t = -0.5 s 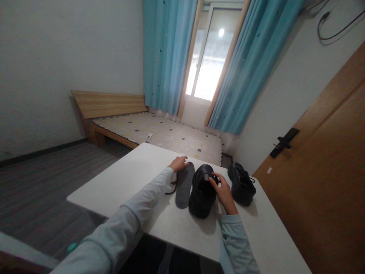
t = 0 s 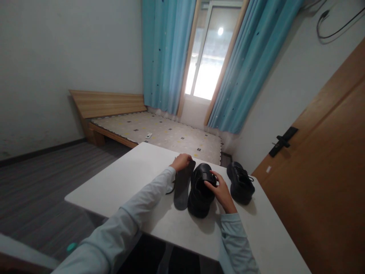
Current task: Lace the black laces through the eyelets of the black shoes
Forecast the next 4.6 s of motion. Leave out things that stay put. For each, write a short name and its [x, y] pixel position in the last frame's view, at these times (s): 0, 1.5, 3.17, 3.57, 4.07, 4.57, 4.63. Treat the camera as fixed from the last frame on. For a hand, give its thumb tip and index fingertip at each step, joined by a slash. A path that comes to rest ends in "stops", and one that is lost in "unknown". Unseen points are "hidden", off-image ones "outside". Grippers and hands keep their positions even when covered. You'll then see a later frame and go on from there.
black shoe: [201, 192] [201, 167] [193, 197] stops
gray insole: [183, 185] [192, 219] [202, 199] [199, 198] [199, 194] stops
left hand: [188, 162]/[192, 161] [200, 181]/[204, 180] [201, 190]/[202, 191] [201, 189]/[202, 192] [201, 188]/[203, 190] [208, 181]/[211, 176] [209, 182]/[212, 176]
right hand: [206, 181]/[209, 172] [205, 179]/[205, 173] [208, 180]/[206, 172] [209, 181]/[205, 172] stops

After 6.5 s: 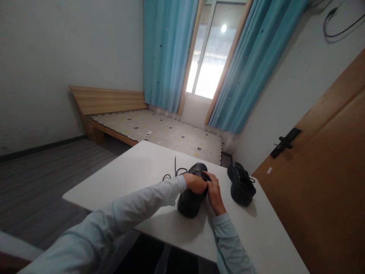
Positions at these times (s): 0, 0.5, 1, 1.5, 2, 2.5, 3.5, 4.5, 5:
black shoe: [192, 195] [197, 182] [196, 181] [196, 183] [194, 190] stops
right hand: [208, 181]/[203, 173] [209, 180]/[204, 171] [209, 180]/[204, 171] [208, 180]/[204, 171] [208, 181]/[204, 171] [209, 181]/[204, 171] [204, 181]/[197, 173] [196, 172]/[194, 170] [195, 172]/[194, 172]

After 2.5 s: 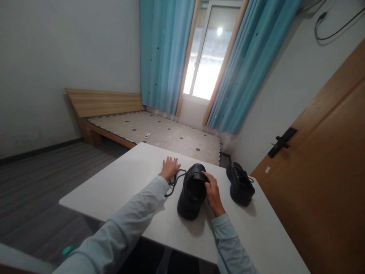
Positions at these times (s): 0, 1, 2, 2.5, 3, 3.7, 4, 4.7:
black shoelace: [174, 181] [174, 181] [172, 182] [173, 182] [173, 185] [171, 189] stops
left hand: [179, 165]/[177, 160] [178, 163]/[179, 163] [187, 169]/[187, 169] [190, 170]/[189, 169] [191, 170]/[189, 171] [192, 167]/[193, 167] [195, 169]/[195, 171] [197, 173]/[197, 174]
right hand: [207, 182]/[202, 173] [202, 182]/[195, 175] [193, 174]/[192, 172] [193, 173]/[192, 174] [194, 173]/[193, 174] [195, 171]/[195, 172] [198, 169]/[196, 170] [206, 174]/[206, 169]

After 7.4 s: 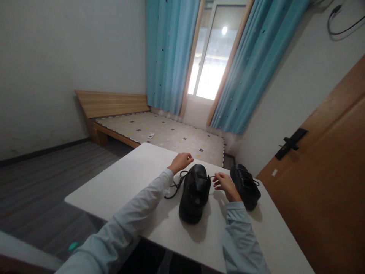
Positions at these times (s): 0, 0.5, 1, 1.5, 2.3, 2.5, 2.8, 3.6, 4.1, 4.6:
black shoelace: [177, 185] [176, 185] [177, 185] [181, 168] [183, 176] [173, 169] [173, 168] [173, 168] [173, 169] [184, 174]
left hand: [194, 161]/[193, 162] [185, 173]/[183, 172] [183, 184]/[178, 182] [180, 157]/[180, 159] [197, 162]/[196, 160] [203, 171]/[204, 170] [205, 173]/[204, 173] [205, 174]/[202, 174] [203, 166]/[199, 166] [206, 157]/[203, 158]
right hand: [214, 173]/[215, 179] [214, 169]/[214, 175] [217, 167]/[216, 173] [221, 166]/[220, 172] [214, 164]/[211, 170] [211, 165]/[209, 173] [208, 166]/[208, 173] [205, 168]/[205, 172] [196, 176]/[203, 168] [196, 175]/[205, 167]

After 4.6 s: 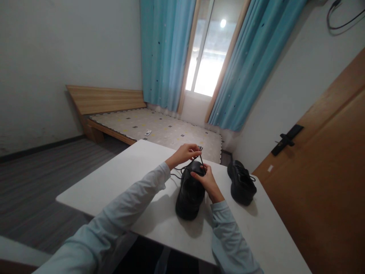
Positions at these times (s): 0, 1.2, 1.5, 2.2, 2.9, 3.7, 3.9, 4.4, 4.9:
black shoelace: [180, 171] [208, 137] [210, 130] [207, 134] [187, 152] [179, 173] [179, 174] [179, 174] [166, 162]
left hand: [202, 154]/[199, 155] [222, 100]/[219, 101] [227, 88]/[225, 89] [221, 94]/[217, 96] [192, 119]/[191, 121] [186, 167]/[187, 167] [185, 169]/[186, 169] stops
right hand: [192, 173]/[202, 164] [193, 173]/[204, 164] [194, 174]/[204, 165] [193, 174]/[203, 166] [192, 174]/[203, 163] [193, 174]/[192, 172] stops

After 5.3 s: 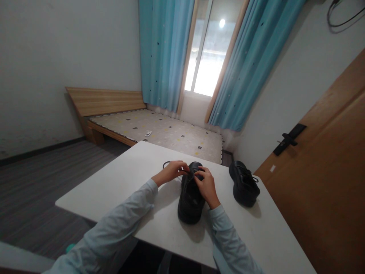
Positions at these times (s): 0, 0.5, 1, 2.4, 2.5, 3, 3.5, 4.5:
black shoelace: [167, 164] [181, 167] [207, 167] [217, 170] [217, 170] [216, 175] [206, 175] [170, 167]
left hand: [187, 173]/[188, 172] [179, 157]/[180, 157] [187, 163]/[187, 158] [201, 183]/[203, 181] [201, 184]/[202, 181] [201, 183]/[201, 182] [200, 181]/[202, 180] [200, 179]/[203, 176]
right hand: [195, 175]/[192, 174] [200, 173]/[198, 174] [213, 166]/[211, 167] [254, 164]/[252, 167] [257, 165]/[255, 168] [248, 162]/[247, 165] [205, 175]/[209, 178] [202, 174]/[204, 174]

